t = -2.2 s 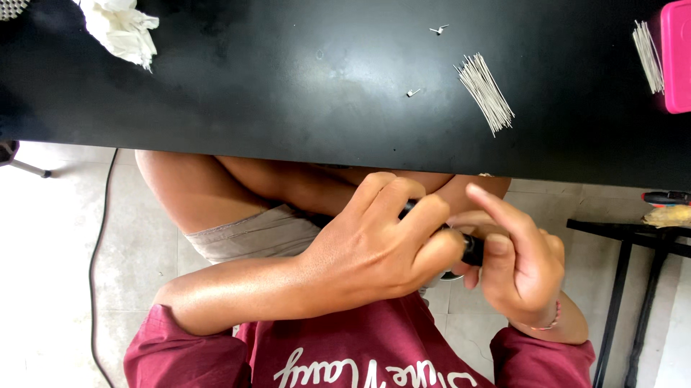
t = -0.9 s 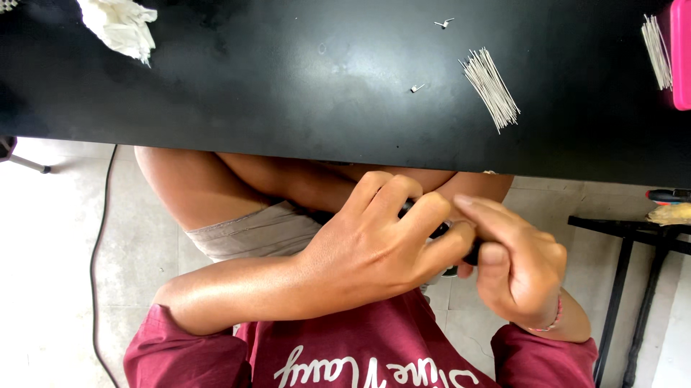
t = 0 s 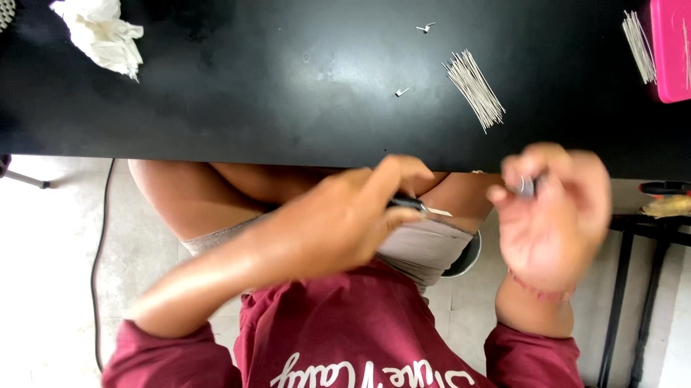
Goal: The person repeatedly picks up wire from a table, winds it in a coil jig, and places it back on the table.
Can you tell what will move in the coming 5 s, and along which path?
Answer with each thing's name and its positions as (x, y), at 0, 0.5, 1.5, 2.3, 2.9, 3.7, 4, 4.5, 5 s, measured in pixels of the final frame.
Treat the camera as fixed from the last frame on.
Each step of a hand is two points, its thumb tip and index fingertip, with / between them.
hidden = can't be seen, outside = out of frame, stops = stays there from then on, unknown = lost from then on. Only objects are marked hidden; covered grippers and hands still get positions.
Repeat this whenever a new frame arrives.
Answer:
black coil jig body with metal rod: (407, 204) (415, 216) (437, 251) (430, 269) (429, 253) (411, 225) (407, 232) (402, 244) (402, 209)
black coil jig winding cap: (526, 185) (498, 132) (487, 256) (484, 275) (498, 247) (467, 232) (459, 217) (447, 249) (451, 195)
thin silver wire piece: (425, 209) (413, 66) stops
thin silver wire piece: hidden hidden (474, 252) (460, 281) (472, 214) (450, 180) (439, 196) (421, 223) (429, 218)
left hand: (421, 217)/(424, 172) (405, 108)/(365, 74) (427, 237)/(432, 231) (432, 281)/(464, 274) (447, 272)/(465, 247) (434, 234)/(447, 220) (437, 211)/(444, 199) (412, 228)/(424, 233) (407, 169)/(418, 179)
right hand: (544, 188)/(542, 173) (487, 101)/(488, 112) (516, 247)/(514, 240) (487, 286)/(486, 282) (503, 261)/(505, 240) (449, 239)/(467, 216) (454, 176)/(453, 238) (448, 257)/(458, 252) (453, 198)/(476, 170)

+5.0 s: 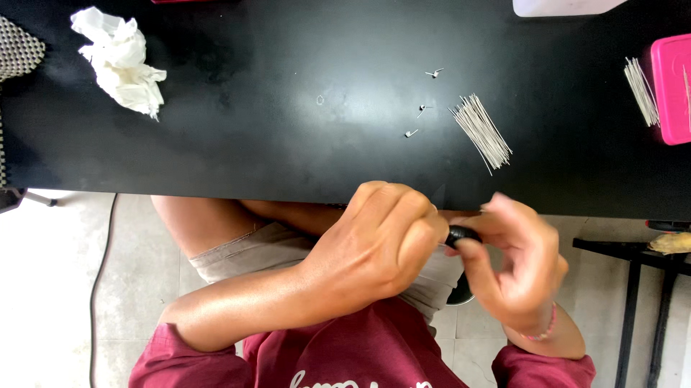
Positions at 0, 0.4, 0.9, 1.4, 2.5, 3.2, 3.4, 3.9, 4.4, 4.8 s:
black coil jig body with metal rod: (418, 255) (418, 229) (419, 240) (418, 245) (415, 246) (416, 242) (399, 230) (417, 249) (427, 250) (417, 194)
black coil jig winding cap: (463, 237) (470, 257) (456, 260) (468, 276) (469, 275) (467, 260) (464, 259) (468, 275) (487, 262) (510, 175)
thin silver wire piece: (442, 271) (447, 263) (454, 253) hidden hidden (447, 257) (436, 245) (438, 248) (441, 251) hidden
left hand: (423, 217)/(434, 226) (422, 218)/(432, 242) (419, 225)/(438, 236) (433, 236)/(434, 258) (443, 245)/(430, 263) (408, 228)/(432, 240) (419, 237)/(420, 257) (438, 257)/(446, 250) (435, 265)/(441, 235) (405, 174)/(388, 141)
right hand: (466, 240)/(488, 215) (478, 251)/(460, 212) (459, 275)/(466, 253) (489, 260)/(469, 223) (489, 261)/(472, 224) (451, 270)/(463, 260) (463, 267)/(475, 229) (467, 267)/(451, 223) (495, 265)/(489, 234) (483, 152)/(496, 143)

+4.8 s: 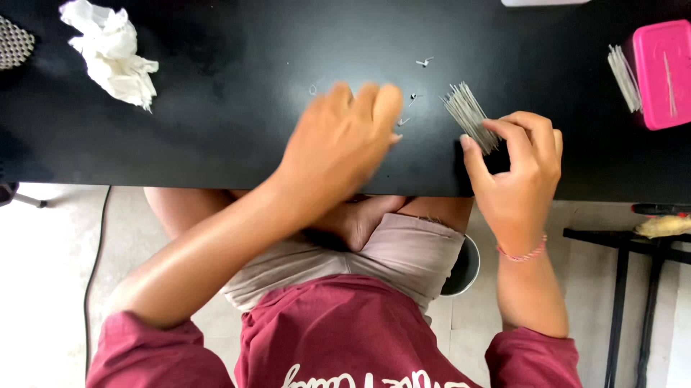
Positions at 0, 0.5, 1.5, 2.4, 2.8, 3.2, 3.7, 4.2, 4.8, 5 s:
black coil jig body with metal rod: (406, 176) (395, 122) (431, 279) (430, 263) (428, 244) (432, 247) (411, 224) (414, 223) (426, 229) (426, 231)
black coil jig winding cap: (497, 157) (502, 153) (481, 282) (488, 259) (491, 249) (468, 252) (462, 235) (457, 238) (475, 244) (474, 245)
thin silver wire piece: hidden hidden (469, 280) (443, 271) (461, 207) (454, 202) hidden hidden (468, 230) (463, 251)
left hand: (395, 160)/(376, 126) (410, 139)/(401, 116) (420, 261)/(420, 254) (432, 275)/(464, 270) (441, 255)/(453, 235) (440, 256)/(456, 238) (440, 229)/(436, 225) (410, 212)/(435, 217) (428, 218)/(453, 221) (435, 233)/(457, 225)
right hand: (470, 136)/(482, 127) (492, 118)/(491, 128) (508, 279)/(502, 272) (490, 250)/(492, 257) (491, 260)/(506, 237) (449, 262)/(479, 245) (457, 202)/(467, 259) (450, 247)/(461, 244) (463, 250)/(480, 240) (475, 247)/(485, 238)

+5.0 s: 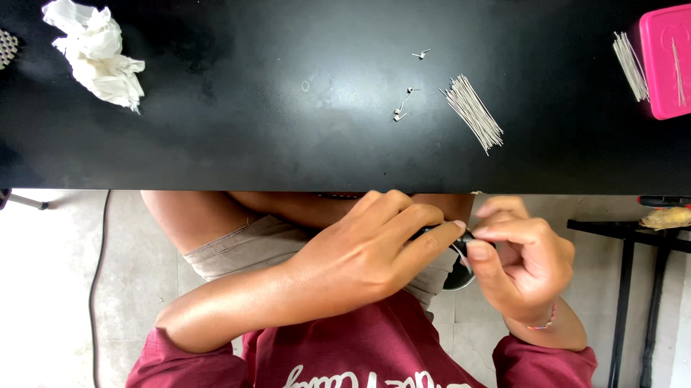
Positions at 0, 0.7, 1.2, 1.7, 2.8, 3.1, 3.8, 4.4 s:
black coil jig body with metal rod: (422, 233) (414, 228) (408, 224) hidden hidden (405, 235) (410, 232) (402, 230)
black coil jig winding cap: (473, 245) (459, 245) (466, 251) (452, 242) (452, 247) (461, 265) (458, 253) (461, 254)
thin silver wire piece: (461, 252) (442, 228) hidden hidden hidden hidden (421, 227) hidden
left hand: (431, 235)/(454, 227) (421, 228)/(422, 243) (416, 219)/(433, 231) (406, 213)/(422, 229) (404, 215)/(421, 231) (417, 228)/(420, 252) (402, 215)/(424, 231) (416, 224)/(414, 243)
right hand: (474, 248)/(484, 238) (474, 239)/(480, 209) (458, 260)/(458, 219) (453, 254)/(464, 252) (448, 254)/(462, 258) (484, 252)/(462, 218) (447, 265)/(461, 238) (460, 255)/(443, 214)

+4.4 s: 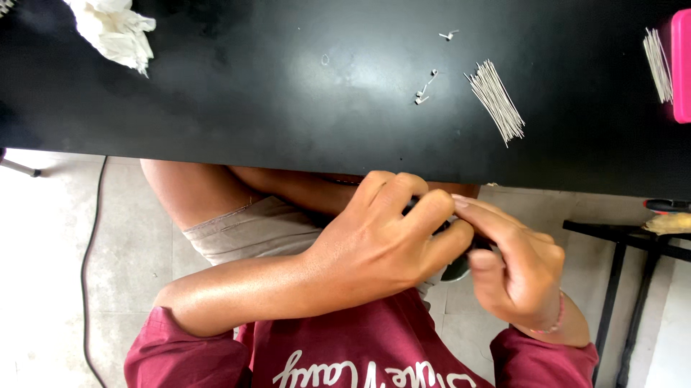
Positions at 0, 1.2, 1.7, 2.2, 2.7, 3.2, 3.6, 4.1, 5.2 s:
black coil jig body with metal rod: (424, 216) hidden (408, 117) (433, 78) (460, 207) (464, 266) (454, 257) (442, 218) hidden
black coil jig winding cap: (479, 245) (523, 148) (522, 140) (517, 174) (505, 236) (502, 260) (501, 278) (508, 194) (483, 228)
thin silver wire piece: hidden hidden hidden (473, 140) (482, 199) (495, 281) (480, 280) (498, 175) hidden
left hand: (441, 210)/(436, 230) (421, 116)/(401, 74) (428, 126)/(406, 111) (465, 128)/(470, 92) (457, 215)/(456, 201) (461, 251)/(455, 244) (465, 279)/(484, 272) (461, 229)/(479, 206) (476, 222)/(482, 209)
right hand: (480, 245)/(462, 203) (502, 118)/(511, 119) (513, 110)/(512, 118) (488, 143)/(493, 155) (540, 227)/(533, 228) (512, 288)/(514, 286) (500, 289)/(500, 287) (519, 207)/(518, 192) (493, 188)/(483, 243)

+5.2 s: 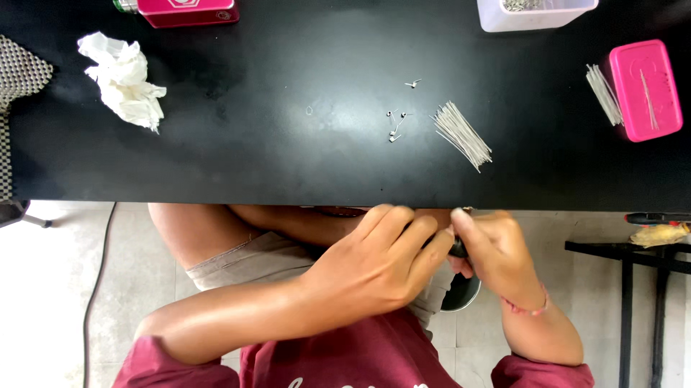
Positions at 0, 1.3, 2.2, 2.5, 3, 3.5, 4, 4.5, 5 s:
black coil jig winding cap: (458, 247) (457, 261) (452, 257) (457, 266) stops
left hand: (437, 239)/(443, 227) (427, 226)/(420, 251) (412, 227)/(413, 248) (422, 231)/(423, 249) (408, 223)/(424, 237) (424, 234)/(421, 251) (426, 235)/(427, 247) (408, 230)/(407, 255) (426, 235)/(433, 239)
right hand: (461, 210)/(461, 261) (474, 237)/(447, 224) (461, 261)/(477, 224) (467, 269)/(452, 230) (450, 277)/(451, 230) (474, 252)/(456, 226) (475, 273)/(438, 222) (466, 259)/(477, 220) (458, 252)/(438, 209)

